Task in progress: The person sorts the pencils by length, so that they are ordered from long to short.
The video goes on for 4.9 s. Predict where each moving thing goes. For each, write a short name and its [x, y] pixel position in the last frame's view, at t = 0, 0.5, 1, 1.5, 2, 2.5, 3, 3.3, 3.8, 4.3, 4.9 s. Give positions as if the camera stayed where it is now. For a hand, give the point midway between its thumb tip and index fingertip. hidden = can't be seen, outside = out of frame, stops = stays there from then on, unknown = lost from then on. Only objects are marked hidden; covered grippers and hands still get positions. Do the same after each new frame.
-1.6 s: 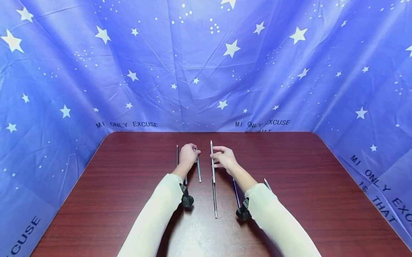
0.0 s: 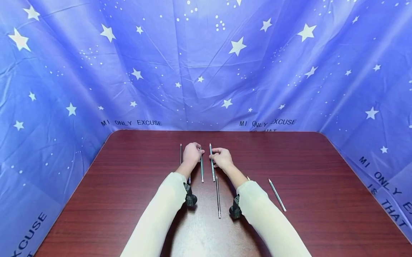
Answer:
left hand: [205, 149] [205, 149] [205, 149] [205, 149] [206, 147] [208, 145] [209, 150] [212, 155] [216, 169] [219, 184] [222, 186]
right hand: [213, 153] [212, 154] [212, 154] [212, 154] [212, 154] [216, 152] [223, 155] [228, 160] [237, 169] [241, 181] [241, 185]

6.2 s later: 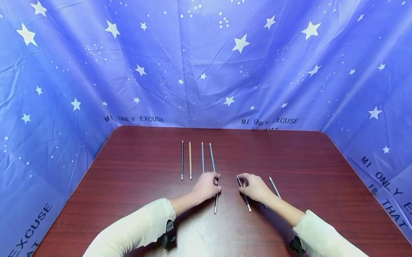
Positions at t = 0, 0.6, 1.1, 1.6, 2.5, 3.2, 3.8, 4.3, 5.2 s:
black striped pencil: [218, 193] [217, 194] [219, 193] [221, 189] [220, 185] [222, 180] [224, 166] [224, 161] [223, 159]
dark blue pencil: [244, 193] [244, 193] [243, 189] [240, 186] [239, 181] [242, 179] stops
left hand: [223, 183] [223, 184] [224, 184] [224, 178] [222, 172] [224, 168] [225, 156] [227, 151] [225, 150]
right hand: [241, 184] [242, 185] [242, 180] [240, 178] [240, 172] [242, 170] stops

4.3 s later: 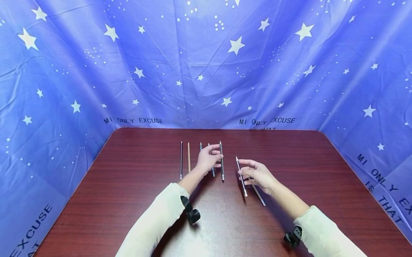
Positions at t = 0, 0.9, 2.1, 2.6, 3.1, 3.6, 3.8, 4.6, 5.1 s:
dark blue pencil: [241, 176] [241, 176] [241, 176] [243, 173] [245, 168] [244, 164] [244, 162] [241, 156] [237, 156]
right hand: [243, 168] [242, 168] [242, 168] [244, 165] [247, 160] [247, 155] [246, 154] [243, 148] [240, 149]

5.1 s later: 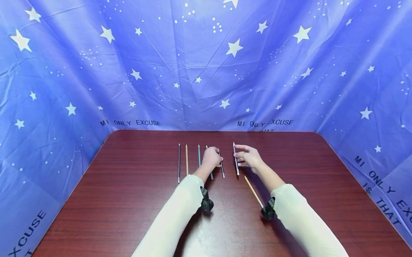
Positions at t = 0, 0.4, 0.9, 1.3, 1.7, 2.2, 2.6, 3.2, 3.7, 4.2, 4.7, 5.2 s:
left hand: [224, 155] [224, 155] [224, 155] [224, 155] [224, 155] [224, 155] [224, 155] [224, 155] [225, 156] [225, 155] [227, 155] [236, 161]
right hand: [238, 151] [236, 152] [235, 153] [233, 155] [232, 155] [231, 157] [231, 156] [231, 157] [231, 157] [231, 157] [237, 154] [246, 156]

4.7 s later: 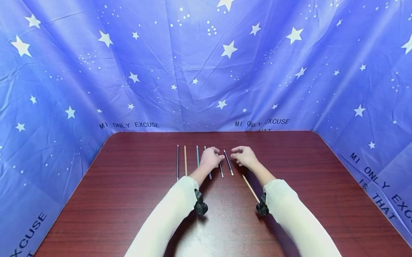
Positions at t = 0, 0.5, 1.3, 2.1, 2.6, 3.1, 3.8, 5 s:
orange pencil: [252, 190] [252, 190] [252, 190] [252, 190] [253, 191] [245, 190] [244, 190] [243, 187]
teal pencil: hidden [271, 191] [271, 191] [271, 191] [272, 192] [273, 191] [275, 190] [266, 180]
left hand: [225, 155] [233, 160] [244, 177] [249, 182] [251, 181] [249, 182] [248, 179] [246, 177]
right hand: [235, 154] [243, 155] [261, 165] [267, 182] [267, 183] [267, 184] [270, 185] [264, 172]

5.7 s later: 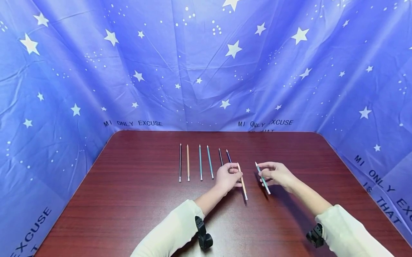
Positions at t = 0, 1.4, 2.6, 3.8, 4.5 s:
orange pencil: [242, 181] [244, 179] [240, 161] stops
left hand: [244, 171] [246, 169] [242, 150] [244, 152] [244, 155]

